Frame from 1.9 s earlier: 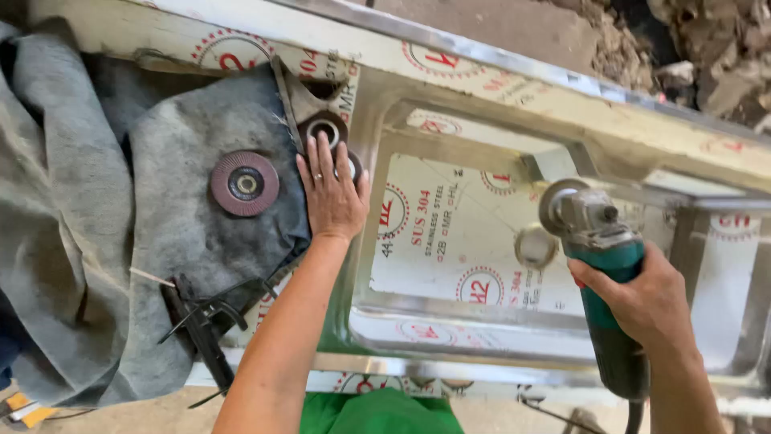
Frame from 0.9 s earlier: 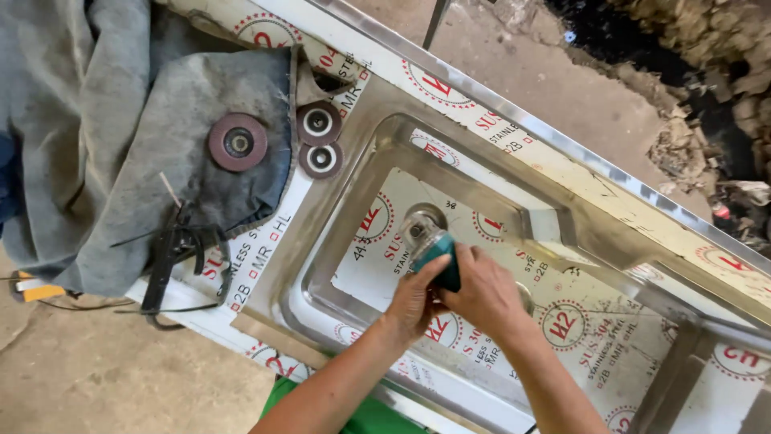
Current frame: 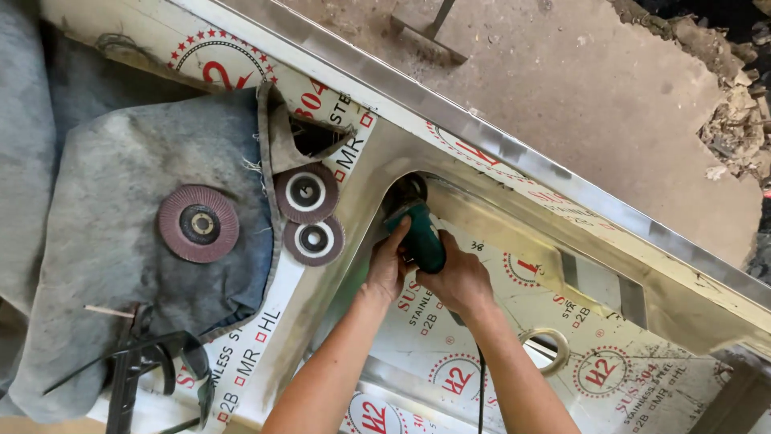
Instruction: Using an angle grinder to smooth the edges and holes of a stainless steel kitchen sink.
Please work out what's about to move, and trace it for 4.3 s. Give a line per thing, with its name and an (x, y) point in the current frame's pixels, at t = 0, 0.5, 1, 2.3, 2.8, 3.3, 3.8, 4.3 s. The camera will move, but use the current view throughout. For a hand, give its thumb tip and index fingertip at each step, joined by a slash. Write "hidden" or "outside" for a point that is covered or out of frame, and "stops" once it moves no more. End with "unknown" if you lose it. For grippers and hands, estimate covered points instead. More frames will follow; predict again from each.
teal corded angle grinder: (419, 234) (420, 235) (452, 261) (431, 254) (457, 287) (450, 274) (430, 260) (429, 263)
left hand: (404, 223)/(416, 226) (401, 225)/(416, 225) (436, 251)/(447, 243) (419, 230)/(427, 226) (446, 266)/(449, 250) (436, 257)/(440, 257) (432, 241)/(428, 257) (431, 232)/(429, 229)
right hand: (422, 275)/(441, 233) (422, 277)/(444, 231) (443, 306)/(478, 256) (426, 280)/(457, 248) (444, 318)/(473, 286) (433, 292)/(461, 285) (425, 264)/(433, 274) (424, 257)/(428, 273)

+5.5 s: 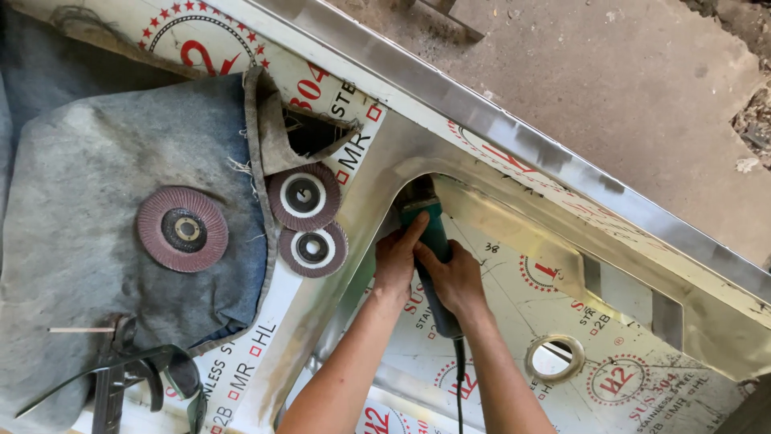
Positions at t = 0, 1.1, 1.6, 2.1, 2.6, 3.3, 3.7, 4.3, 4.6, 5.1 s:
teal corded angle grinder: (431, 247) (417, 251) (421, 230) (407, 212) (402, 217) (376, 252) (383, 238) (340, 309) (344, 295) (322, 324)
left hand: (423, 220)/(425, 227) (398, 237)/(406, 238) (332, 302)/(320, 302) (281, 242)/(260, 246) (279, 229)/(257, 236) (279, 222)/(254, 228) (277, 223)/(252, 227) (277, 222)/(252, 226) (272, 222)/(248, 226) (266, 222)/(242, 227)
right hand: (421, 245)/(436, 259) (403, 287)/(428, 254) (416, 259)/(437, 241) (403, 244)/(422, 226) (397, 243)/(418, 222) (377, 280)/(396, 251) (377, 273)/(399, 253) (342, 336)/(359, 303) (344, 321)/(366, 291) (327, 349)/(340, 313)

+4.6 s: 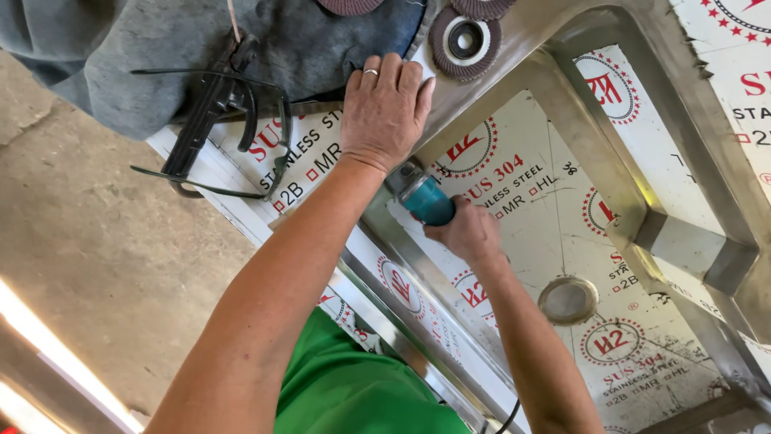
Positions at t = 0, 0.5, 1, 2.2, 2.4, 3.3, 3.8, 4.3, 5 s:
teal corded angle grinder: (434, 207) (403, 229) (412, 241) (402, 228) (414, 238) (443, 268) (406, 227) (408, 231) (396, 231)
left hand: (432, 81)/(413, 77) (427, 80)/(406, 77) (426, 80)/(406, 76) (424, 79)/(404, 71) (421, 77)/(401, 72) stops
right hand: (428, 230)/(452, 212) (402, 251)/(421, 227) (415, 256)/(425, 232) (407, 248)/(419, 223) (417, 254)/(429, 230) (449, 284)/(456, 260) (409, 246)/(419, 222) (410, 252)/(423, 227) (386, 248)/(415, 230)

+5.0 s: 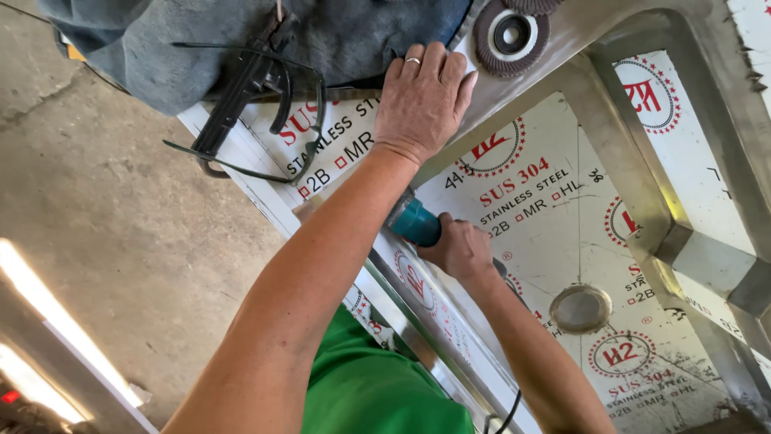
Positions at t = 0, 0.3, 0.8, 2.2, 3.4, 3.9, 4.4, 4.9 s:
teal corded angle grinder: (425, 229) (421, 226) (480, 178) (423, 225) (422, 224) (417, 227) (443, 202) (436, 207)
left hand: (475, 71)/(453, 64) (472, 69)/(453, 59) (474, 69)/(453, 60) (470, 70)/(449, 64) (464, 73)/(444, 64) (463, 74)/(442, 67) stops
right hand: (415, 245)/(444, 229) (413, 245)/(439, 225) (463, 205)/(498, 192) (416, 247)/(439, 225) (423, 245)/(438, 223) (409, 246)/(434, 228) (433, 231)/(456, 212) (429, 234)/(454, 216)

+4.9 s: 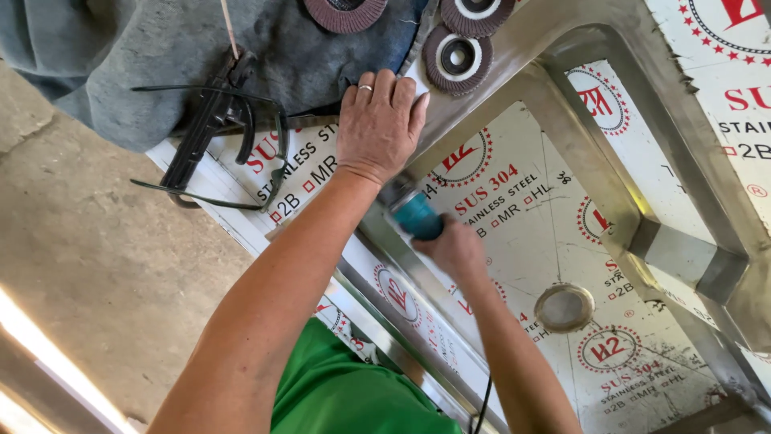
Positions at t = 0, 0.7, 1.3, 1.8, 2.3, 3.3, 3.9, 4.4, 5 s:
teal corded angle grinder: (420, 219) (492, 166) (511, 149) (524, 132) (527, 125) (502, 151) (531, 129) (530, 129) (508, 152)
left hand: (427, 96)/(406, 89) (423, 105)/(402, 102) (426, 110)/(408, 102) stops
right hand: (414, 246)/(438, 227) (476, 185)/(500, 182) (497, 175)/(520, 171) (510, 159)/(525, 159) (518, 148)/(534, 148) (492, 178)/(517, 167) (516, 146)/(535, 145) (514, 148)/(530, 150) (502, 173)/(528, 168)

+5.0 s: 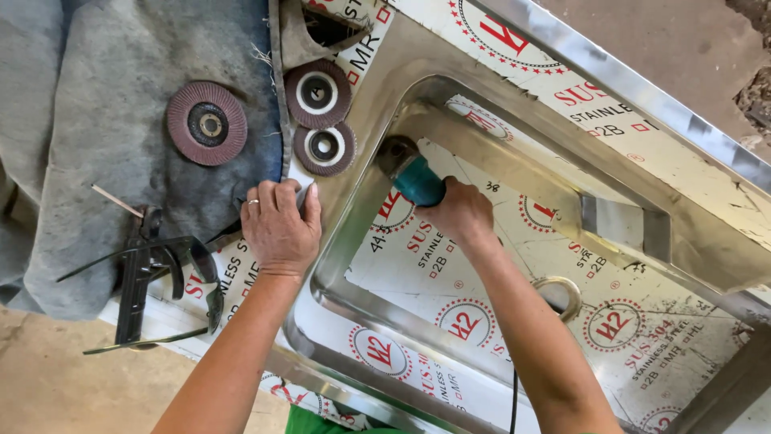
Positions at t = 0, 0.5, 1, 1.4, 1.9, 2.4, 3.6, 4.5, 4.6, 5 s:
teal corded angle grinder: (422, 186) (438, 161) (435, 171) (441, 166) (452, 175) (451, 162) (465, 192) (461, 201) (460, 200) (461, 193)
left hand: (315, 186)/(294, 186) (320, 187)/(297, 188) (319, 187)/(299, 186) (320, 188)/(299, 188) (321, 184)/(299, 183) (322, 172)/(300, 169) (476, 176)/(474, 188) (471, 179)/(469, 190) (468, 174)/(470, 175) (476, 177)/(464, 190)
right hand: (420, 208)/(446, 194) (434, 185)/(452, 177) (430, 204)/(450, 191) (422, 185)/(447, 185) (428, 186)/(450, 186) (426, 173)/(451, 180) (453, 207)/(474, 212) (454, 208)/(462, 215) stops

